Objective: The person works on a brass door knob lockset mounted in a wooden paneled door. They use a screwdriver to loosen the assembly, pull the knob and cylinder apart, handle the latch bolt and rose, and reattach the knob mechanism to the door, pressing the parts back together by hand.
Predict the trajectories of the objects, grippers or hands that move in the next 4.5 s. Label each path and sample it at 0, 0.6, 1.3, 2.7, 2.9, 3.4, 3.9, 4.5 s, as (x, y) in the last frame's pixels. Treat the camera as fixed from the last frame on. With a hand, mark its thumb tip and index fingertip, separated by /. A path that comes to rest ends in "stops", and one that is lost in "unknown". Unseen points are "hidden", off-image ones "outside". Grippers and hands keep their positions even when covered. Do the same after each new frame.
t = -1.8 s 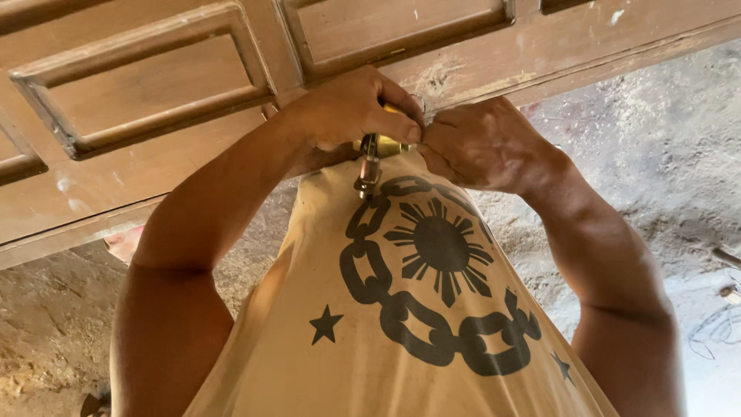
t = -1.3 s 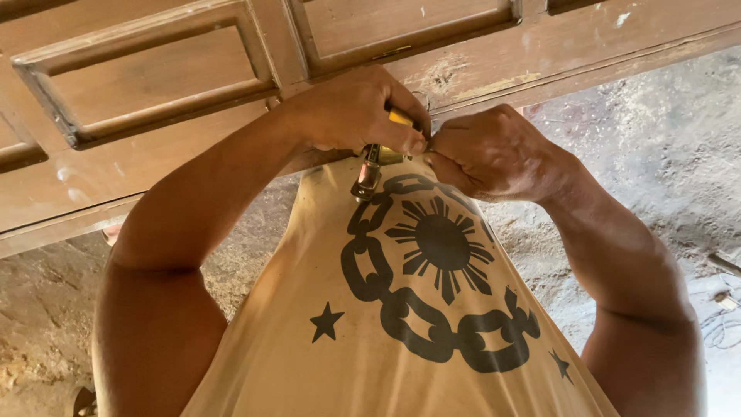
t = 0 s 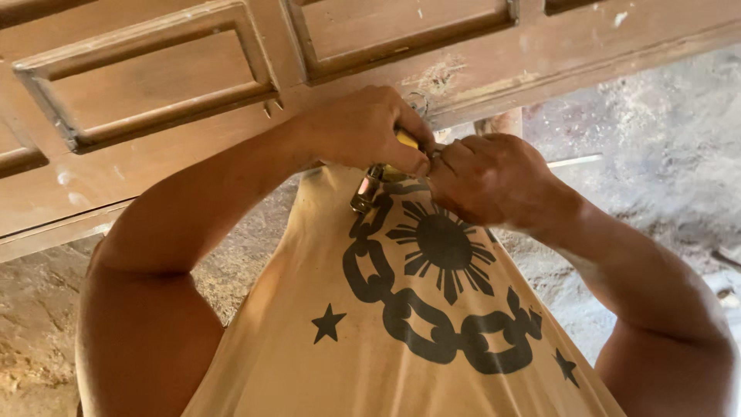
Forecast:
brass lock cylinder with key: (405, 144) (409, 127) (410, 120) (421, 151) (423, 154) (421, 152) (412, 162) (409, 155)
metal latch bolt: (367, 189) (375, 175) (383, 170) (391, 190) (388, 193) (387, 195) (392, 184) (387, 199)
screwdriver with dark red handle: (556, 163) (523, 198) (526, 203) hidden hidden hidden (514, 218) hidden
left hand: (415, 173)/(420, 149) (426, 152)/(430, 133) (430, 146)/(431, 134) (434, 189)/(444, 158) (431, 189)/(441, 159) (432, 189)/(440, 164) (443, 143)/(435, 149) (425, 189)/(433, 163)
right hand: (441, 170)/(458, 179) (434, 160)/(436, 161) (439, 144)/(457, 159) (440, 185)/(452, 195) (442, 185)/(454, 192) (451, 183)/(456, 190) (442, 165)/(436, 183) (434, 184)/(438, 197)

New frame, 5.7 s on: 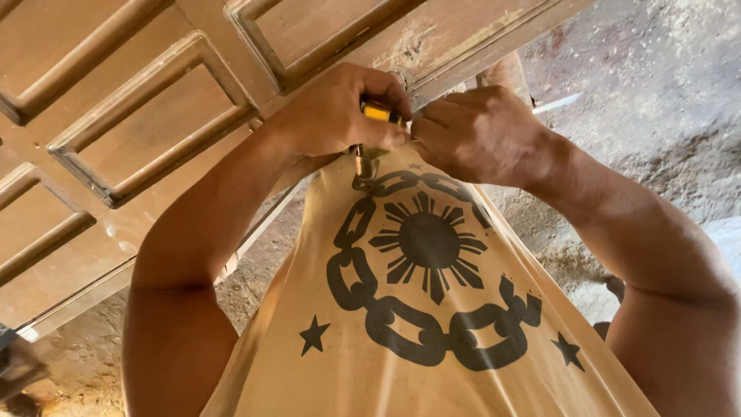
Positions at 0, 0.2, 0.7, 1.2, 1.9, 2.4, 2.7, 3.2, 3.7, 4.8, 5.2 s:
brass lock cylinder with key: (379, 114) (391, 128) (393, 117) (411, 120) (403, 118) (391, 112) (388, 108) (389, 109) (395, 113) (391, 127) (385, 135)
metal latch bolt: (364, 168) (379, 162) (379, 159) (375, 165) (368, 166) (360, 166) (358, 165) (359, 166) (363, 171) (360, 181) (357, 184)
round brass thumb-turn plate: hidden (358, 136) (358, 117) (369, 111) (362, 109) (350, 105) (350, 103) (351, 103) (359, 106) (355, 113) (353, 115)
screwdriver with dark red handle: (542, 109) hidden hidden hidden (471, 138) (475, 127) (474, 134) (473, 130) (469, 132) (472, 146) (476, 161)
left hand: (398, 143)/(403, 127) (401, 109)/(412, 101) (383, 111)/(394, 85) (375, 113)/(389, 87) (373, 117)/(386, 94) (353, 111)/(378, 91) (350, 105)/(378, 108) (349, 111)/(381, 103) (358, 114)/(386, 92) (354, 122)/(392, 93) (348, 125)/(392, 96)
right hand: (421, 130)/(437, 132) (417, 124)/(425, 109) (430, 132)/(431, 133) (443, 138)/(446, 141) (441, 149)/(443, 129) (444, 140)/(437, 104) (444, 146)/(440, 120) (444, 140)/(437, 111) (433, 146)/(425, 93) (430, 156)/(431, 112) (423, 171)/(431, 133)

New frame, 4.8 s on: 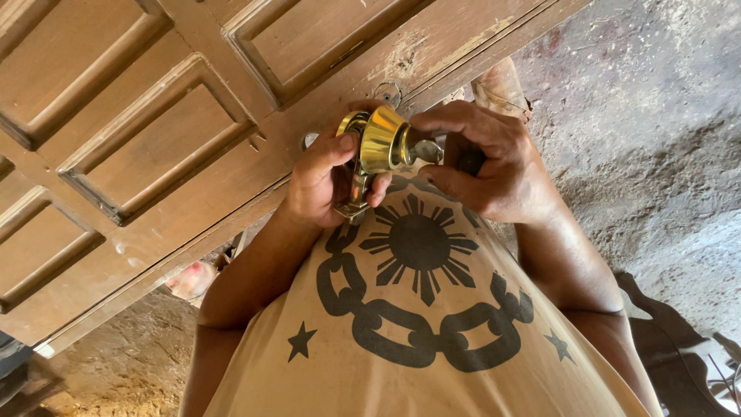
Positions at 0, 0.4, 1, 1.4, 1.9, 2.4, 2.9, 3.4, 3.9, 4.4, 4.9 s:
brass lock cylinder with key: (386, 140) (379, 149) (379, 149) (377, 162) (384, 180) (421, 154) (415, 143) (409, 146) (428, 123) (437, 136) (436, 127)
metal latch bolt: (358, 193) (354, 198) (354, 198) (353, 208) (356, 222) (395, 210) (386, 204) (379, 219) (340, 163) (309, 119) (286, 85)
round brass thumb-turn plate: (350, 129) (348, 131) (349, 131) (345, 138) (341, 159) (380, 162) (371, 153) (366, 157) (330, 133) (327, 67) (309, 55)
screwdriver with dark red handle: (465, 156) (469, 171) (470, 174) (470, 186) (481, 197) (476, 155) (469, 143) hidden hidden hidden hidden
left hand: (349, 137)/(386, 107) (342, 142)/(386, 110) (341, 139)/(388, 111) (338, 155)/(381, 110) (348, 189)/(378, 131) (374, 182)/(396, 114) (379, 185)/(388, 112) (407, 191)/(382, 112) (367, 161)/(343, 86) (342, 72)/(321, 20) (392, 114)/(372, 40)
right hand: (425, 167)/(423, 125) (418, 183)/(423, 146) (418, 185)/(422, 147) (429, 193)/(425, 164) (449, 201)/(441, 174) (434, 179)/(437, 127) (434, 163)/(438, 124) (421, 198)/(393, 109) (424, 169)/(420, 95) (441, 188)/(425, 103) (439, 171)/(420, 88)

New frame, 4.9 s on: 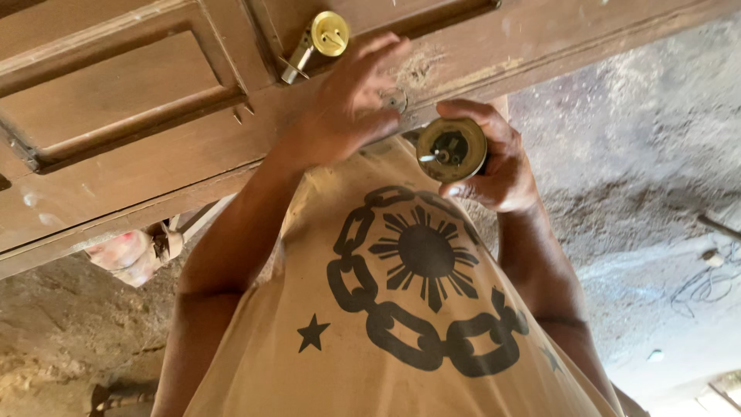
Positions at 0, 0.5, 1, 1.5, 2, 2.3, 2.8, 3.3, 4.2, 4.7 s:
brass lock cylinder with key: (450, 149) (425, 111) (426, 107) (427, 102) (426, 97) (424, 109) (444, 127) (438, 150) (262, 108) (241, 137)
screwdriver with dark red handle: hidden (466, 146) (456, 180) (482, 155) (493, 160) (487, 141) (467, 181) (511, 163) (456, 101) (435, 78)
left hand: (403, 122)/(402, 41) (402, 134)/(419, 88) (393, 131)/(419, 81) (384, 102)/(428, 117) (384, 98)/(437, 104) (382, 100)/(433, 122) (433, 152)/(428, 108) (433, 165)/(428, 157) (266, 121)/(245, 90) (241, 143)/(217, 109)
right hand: (443, 193)/(444, 108) (440, 132)/(456, 104) (455, 128)/(458, 105) (457, 135)/(465, 101) (456, 147)/(475, 94) (458, 133)/(460, 89) (458, 131)/(469, 105) (475, 157)/(485, 127) (427, 104)/(421, 80) (329, 54)/outside

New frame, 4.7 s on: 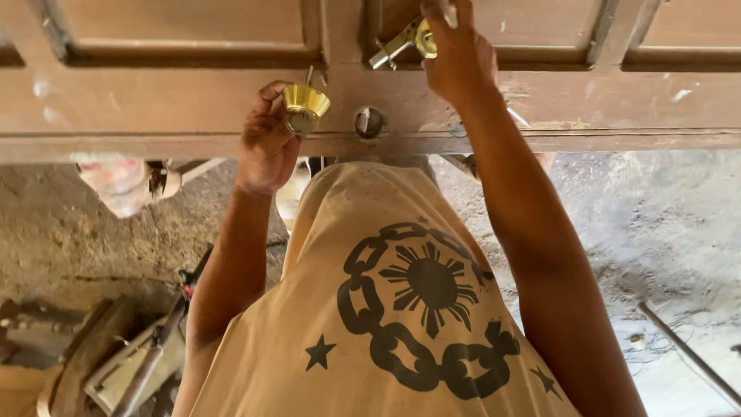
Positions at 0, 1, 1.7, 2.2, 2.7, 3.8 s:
brass lock cylinder with key: (304, 103) (294, 107) (372, 145) (375, 156) (375, 176) (408, 163)
metal latch bolt: (394, 49) (386, 39) (444, 112) (478, 137) (490, 142) (511, 128)
round brass thumb-turn plate: (427, 38) (474, 31) stops
screwdriver with dark red handle: (509, 112) hidden (457, 192) (463, 202) stops
left hand: (302, 109)/(291, 65) (279, 118)/(284, 78) (362, 146)/(382, 149) (360, 186)/(383, 191) (350, 172)/(382, 155) (381, 172)/(414, 139)
right hand: (414, 50)/outside (385, 43)/(392, 29) (452, 132)/(437, 135) (479, 152)/(466, 120) (487, 158)/(483, 110) (515, 140)/(530, 109)

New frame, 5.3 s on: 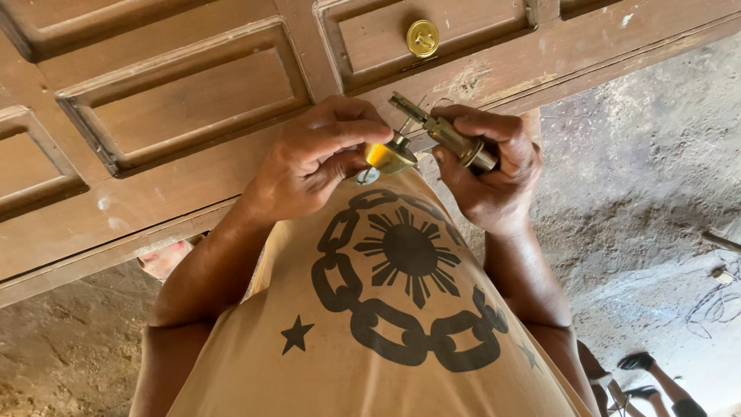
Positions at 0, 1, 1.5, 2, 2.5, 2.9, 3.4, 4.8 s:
brass lock cylinder with key: (390, 155) (395, 148) (398, 148) (394, 147) (389, 147) (396, 152) (396, 128) (396, 100)
metal latch bolt: (443, 131) (442, 135) (441, 137) (438, 137) (434, 141) (437, 143) (436, 133) (404, 132)
screwdriver with dark red handle: (483, 160) (443, 181) (440, 180) (437, 180) (435, 179) (431, 182) hidden (444, 167)
left hand: (370, 159)/(391, 137) (375, 164)/(379, 125) (375, 161)/(383, 127) (374, 161)/(381, 124) (367, 159)/(368, 117) (376, 159)/(375, 116) (367, 137)/(368, 134) (375, 128)/(377, 94)
right hand: (440, 147)/(464, 124) (443, 156)/(467, 132) (440, 161)/(466, 131) (439, 157)/(461, 133) (433, 160)/(459, 135) (440, 166)/(454, 130) (435, 151)/(448, 119) (424, 149)/(404, 139)

